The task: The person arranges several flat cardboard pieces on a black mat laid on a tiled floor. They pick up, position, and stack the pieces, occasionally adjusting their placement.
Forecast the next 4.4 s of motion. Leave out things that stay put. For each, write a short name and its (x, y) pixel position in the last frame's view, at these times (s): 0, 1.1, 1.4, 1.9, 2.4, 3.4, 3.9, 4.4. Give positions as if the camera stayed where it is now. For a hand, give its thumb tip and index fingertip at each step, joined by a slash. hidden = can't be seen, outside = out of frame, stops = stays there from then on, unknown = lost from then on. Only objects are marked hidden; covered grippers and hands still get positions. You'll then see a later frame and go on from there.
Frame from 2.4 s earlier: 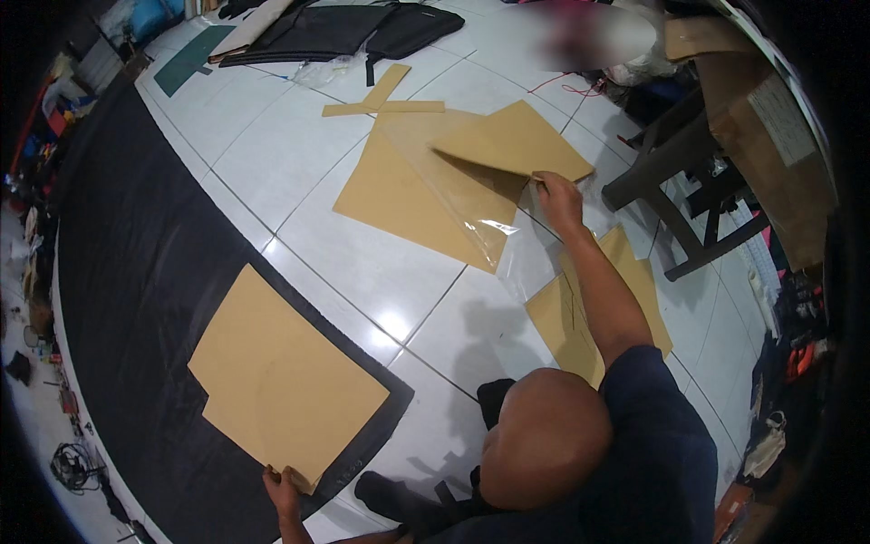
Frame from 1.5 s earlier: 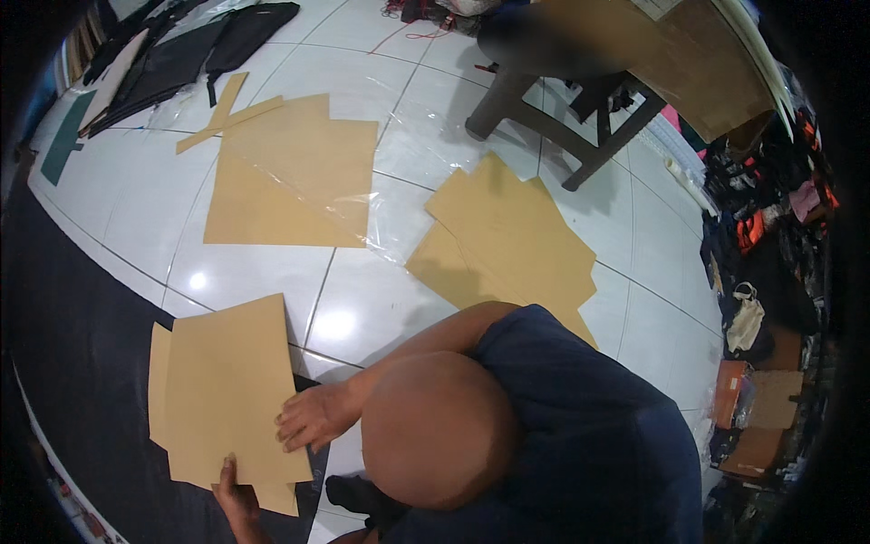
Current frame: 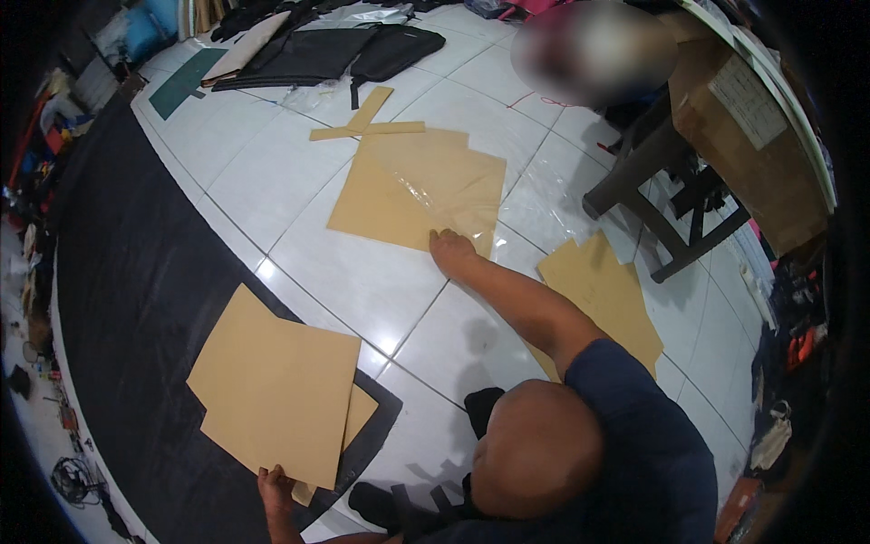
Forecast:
clear plastic bag: (489, 184) (514, 171) (518, 167) (523, 168) (512, 188) (512, 188) (512, 188) (463, 162)
large notched tan cardboard sheet: (415, 193) (449, 149) (446, 123) (452, 143) (454, 153) stops
left hand: (278, 468)/(272, 456) (289, 470)/(288, 467) (292, 469)/(290, 467) (297, 471)/(295, 470) (289, 467)/(287, 466) (237, 462)/(233, 460) (204, 429)/(200, 422) (379, 340)/(349, 296)
right hand: (445, 252)/(441, 240) (489, 191)/(486, 187) (482, 181)/(477, 160) (452, 181)/(452, 165) (446, 247)/(439, 224) (583, 338)/(614, 313) (502, 290)/(518, 248) (376, 198)/(367, 201)

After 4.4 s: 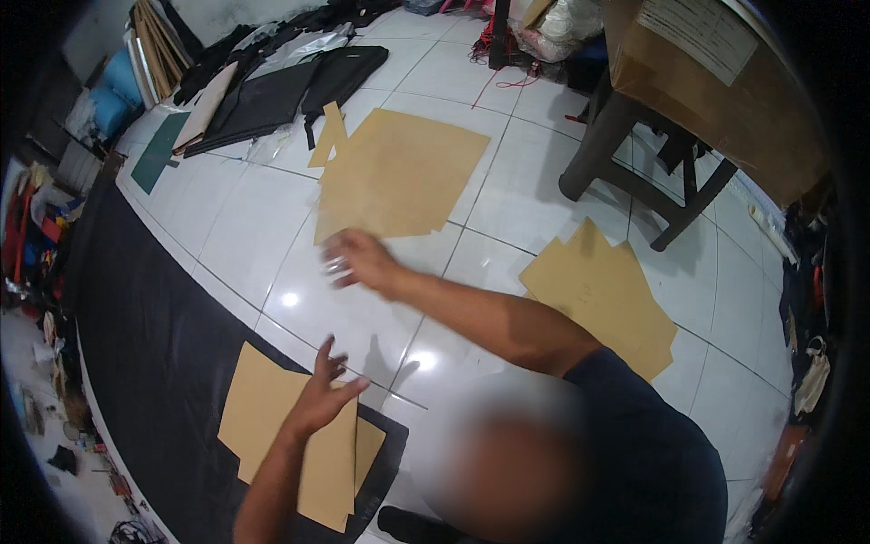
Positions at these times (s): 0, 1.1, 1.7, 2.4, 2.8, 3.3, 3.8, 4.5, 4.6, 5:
clear plastic bag: (387, 197) (337, 300) (287, 291) (273, 291) (289, 287) (282, 297) (290, 301) (279, 304) (279, 303) (283, 290)
large notched tan cardboard sheet: (408, 170) (416, 180) (426, 174) (442, 300) (262, 305) stops
rectangular tan cardboard sheet: (351, 208) (351, 208) (351, 208) (351, 208) (351, 208) (399, 215) (416, 224) (440, 255) (418, 289) (380, 249)
left hand: (363, 380)/(330, 341) (433, 355)/(403, 328) (341, 299)/(339, 300) (344, 290)/(341, 288) (337, 285)/(334, 280) (327, 299)/(325, 296) (328, 303)/(329, 302) (323, 289)/(324, 286) (326, 284)/(326, 281) (346, 280)/(345, 277)
right hand: (330, 245)/(325, 249) (468, 196)/(501, 189) (491, 169)/(497, 156) (529, 307)/(527, 297) (404, 311)/(406, 304) (447, 260)/(440, 238) (451, 230)/(482, 203) (510, 265)/(512, 253) (484, 289)/(482, 278) (432, 238)/(434, 235)

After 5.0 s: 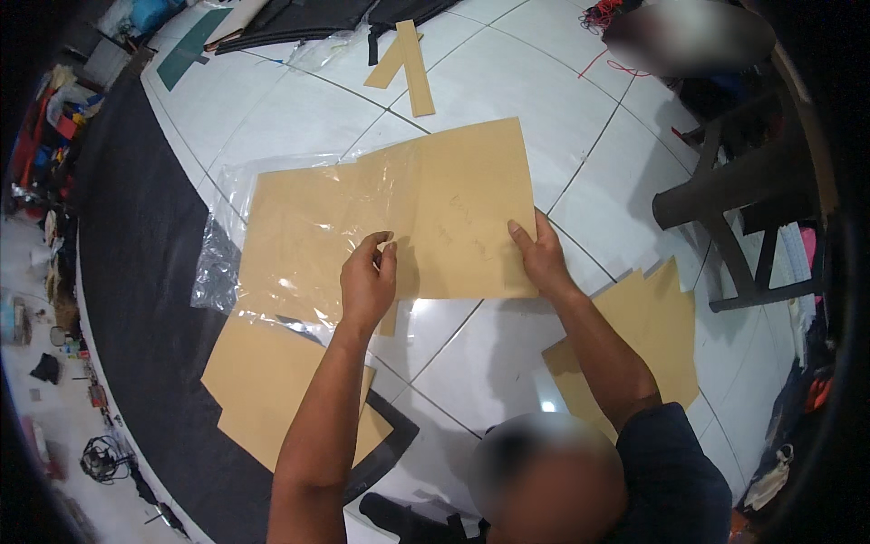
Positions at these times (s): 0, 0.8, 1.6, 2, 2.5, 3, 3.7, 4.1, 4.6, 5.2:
clear plastic bag: (306, 238) (312, 252) (317, 253) (317, 250) (310, 244) (306, 237) stops
rectangular tan cardboard sheet: (442, 215) (373, 222) stops
narrow tan cardboard strip: (415, 68) (390, 50) (465, 79) (480, 102) (475, 155) (409, 310) (410, 379) (388, 412) (415, 390) (427, 383)
short wide tan cardboard strip: (385, 67) (385, 67) (457, 90) (482, 105) (477, 172) (390, 303) (324, 410) (327, 425) (324, 435) (356, 438)
left hand: (391, 247)/(389, 240) (403, 252)/(394, 242) (403, 254)/(395, 244) (399, 251)/(390, 242) (405, 247)/(389, 242) (424, 319)/(397, 296) (342, 382)/(339, 376) (353, 390)/(348, 389) (286, 396)/(279, 386) (296, 395)/(316, 375)
right hand: (510, 222)/(508, 214) (380, 99)/(393, 69) (445, 91)/(490, 74) (474, 117)/(511, 99) (490, 182)/(487, 179) (439, 307)/(433, 308) (433, 346)/(429, 340) (400, 394)/(393, 369) (427, 394)/(426, 381) (433, 394)/(430, 381)

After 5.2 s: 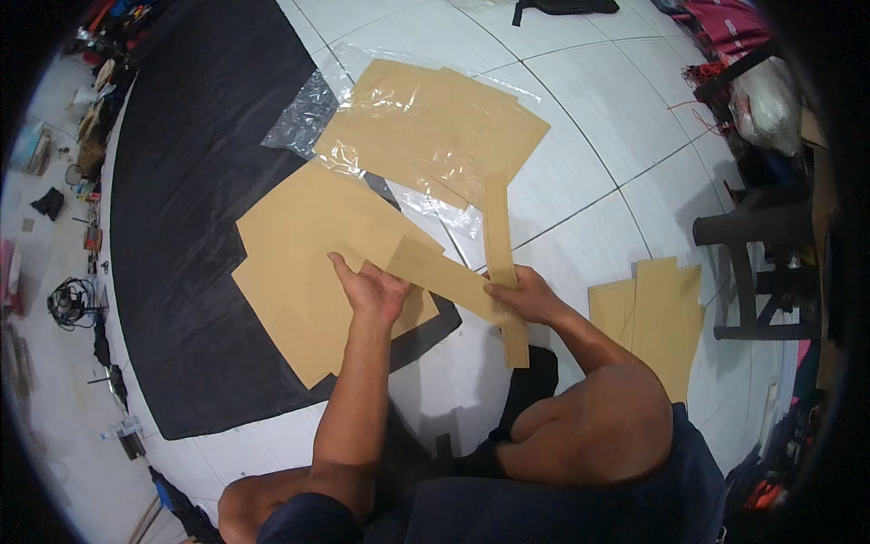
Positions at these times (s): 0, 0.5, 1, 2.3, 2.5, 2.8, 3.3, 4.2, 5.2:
clear plastic bag: (401, 133) (401, 133) (401, 133) (429, 137) (434, 141) (436, 137) (433, 143) (429, 157) (484, 157)
narrow tan cardboard strip: (502, 265) (513, 250) (564, 234) (514, 181) (519, 179) (490, 170) (452, 176) hidden hidden
short wide tan cardboard strip: (442, 276) (399, 273) (341, 292) (343, 240) (343, 240) (343, 240) (343, 240) (343, 240) (566, 266)
left hand: (358, 246)/(383, 236) (372, 250)/(360, 230) (334, 270)/(305, 255) (493, 175)/(486, 175) (487, 182)/(482, 183) (493, 185)/(486, 183) (501, 199)/(496, 193) (408, 234)/(384, 218) (495, 292)/(505, 278)
right hand: (490, 289)/(486, 281) (507, 263)/(495, 266) (582, 225)/(580, 224) (498, 195)/(498, 193) (541, 213)/(548, 193) (546, 178)/(542, 169) (503, 193)/(511, 174) (532, 181)/(535, 173) (514, 336)/(524, 282)

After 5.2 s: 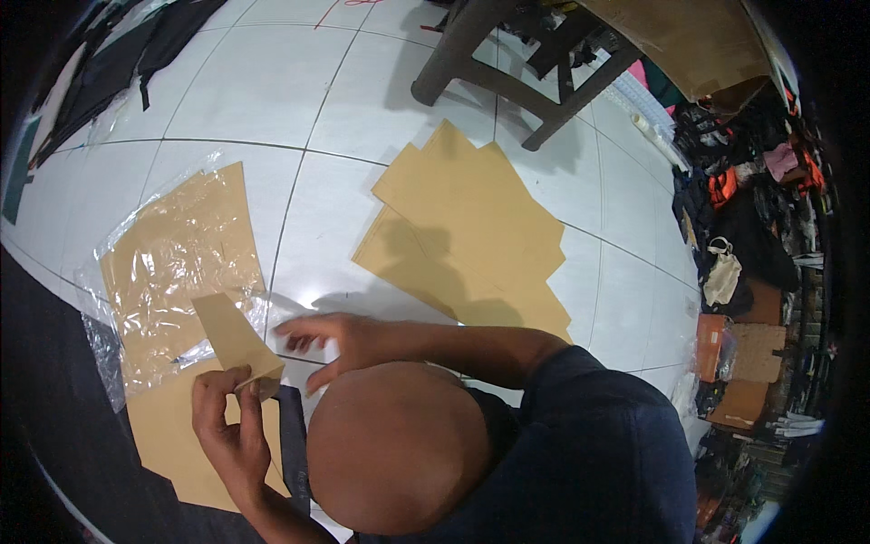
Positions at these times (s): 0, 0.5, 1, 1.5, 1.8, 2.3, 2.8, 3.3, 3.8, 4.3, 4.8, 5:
clear plastic bag: (174, 279) (174, 279) (174, 279) (163, 283) (156, 286) (154, 281) (173, 269) (180, 271) (180, 263) (174, 273) (165, 277) (164, 278)
short wide tan cardboard strip: (238, 343) (303, 316) (336, 327) stops
bunch of oblong tan cardboard pieces: (462, 231) (464, 219) (473, 217) (440, 200) (393, 206) (269, 233) (221, 237) (221, 237) (221, 237) (221, 237) hidden hidden
stack of large tan cardboard sheets: (415, 265) (415, 265) (415, 265) (415, 265) (415, 265) (415, 265) (415, 265) (443, 228) (445, 227) (423, 197) (348, 215) (323, 237)
left hand: (246, 390)/(239, 376) (249, 336)/(251, 337) (271, 334)/(254, 331) (265, 269)/(238, 259) (245, 271)/(243, 269) (225, 273)/(220, 271) (235, 285)/(233, 283) (236, 279)/(234, 287) (260, 258)/(232, 253) (246, 267)/(241, 266) (230, 275)/(225, 273) (239, 273)/(234, 264)
right hand: (318, 380)/(287, 327) (456, 246)/(485, 200) (489, 206)/(498, 197) (468, 184)/(466, 173) (417, 187)/(415, 177) (275, 197)/(275, 189) (366, 225)/(375, 194) (481, 217)/(509, 174) (490, 193)/(513, 172) (491, 135)/(486, 133) (381, 132)/(382, 133) (301, 151)/(302, 147)

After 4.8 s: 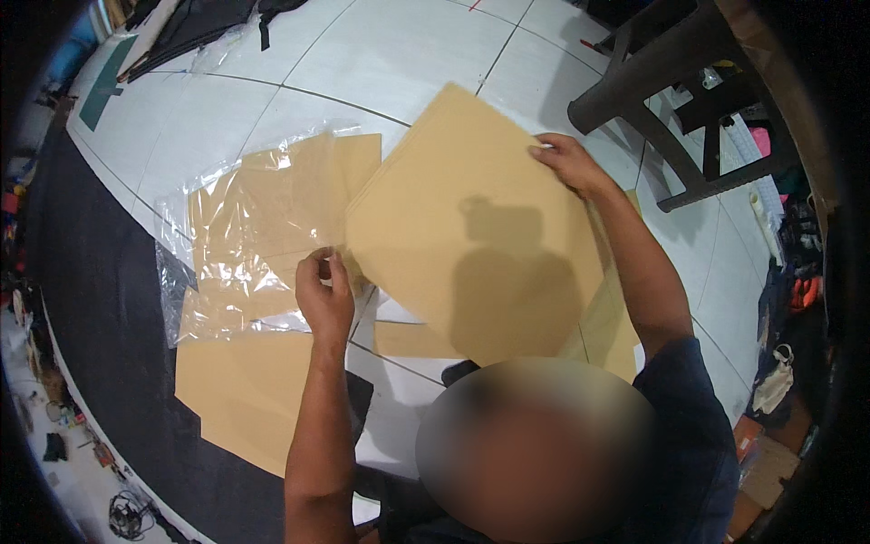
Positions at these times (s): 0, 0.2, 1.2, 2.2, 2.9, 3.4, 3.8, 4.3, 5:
clear plastic bag: (258, 238) (258, 240) (279, 246) (297, 219) (304, 216) stops
stack of large tan cardboard sheets: (476, 228) (443, 240) (393, 195) (313, 211) stops
long tan cardboard bands: hidden hidden (552, 222) (575, 289) (526, 299) (401, 313) (375, 369) (152, 366) (260, 388)
rectangular tan cardboard panel: (623, 292) (623, 292) (623, 292) (623, 292) (623, 292) (599, 276) (581, 277) (567, 259) (550, 233)
left hand: (335, 258)/(330, 253) (346, 259)/(342, 247) (352, 235)/(355, 224) (389, 231)/(386, 210) (484, 309)/(462, 289) (370, 325)/(370, 301) (252, 365)/(263, 328) (50, 451)/(43, 425) (242, 504)/(243, 503)
right hand: (530, 150)/(528, 148) (440, 144)/(440, 137) (375, 114)/(385, 90) (579, 263)/(616, 253) (546, 282)/(552, 267) (631, 307)/(659, 304) (628, 314)/(631, 327) (589, 353)/(576, 346) (549, 384)/(541, 369)

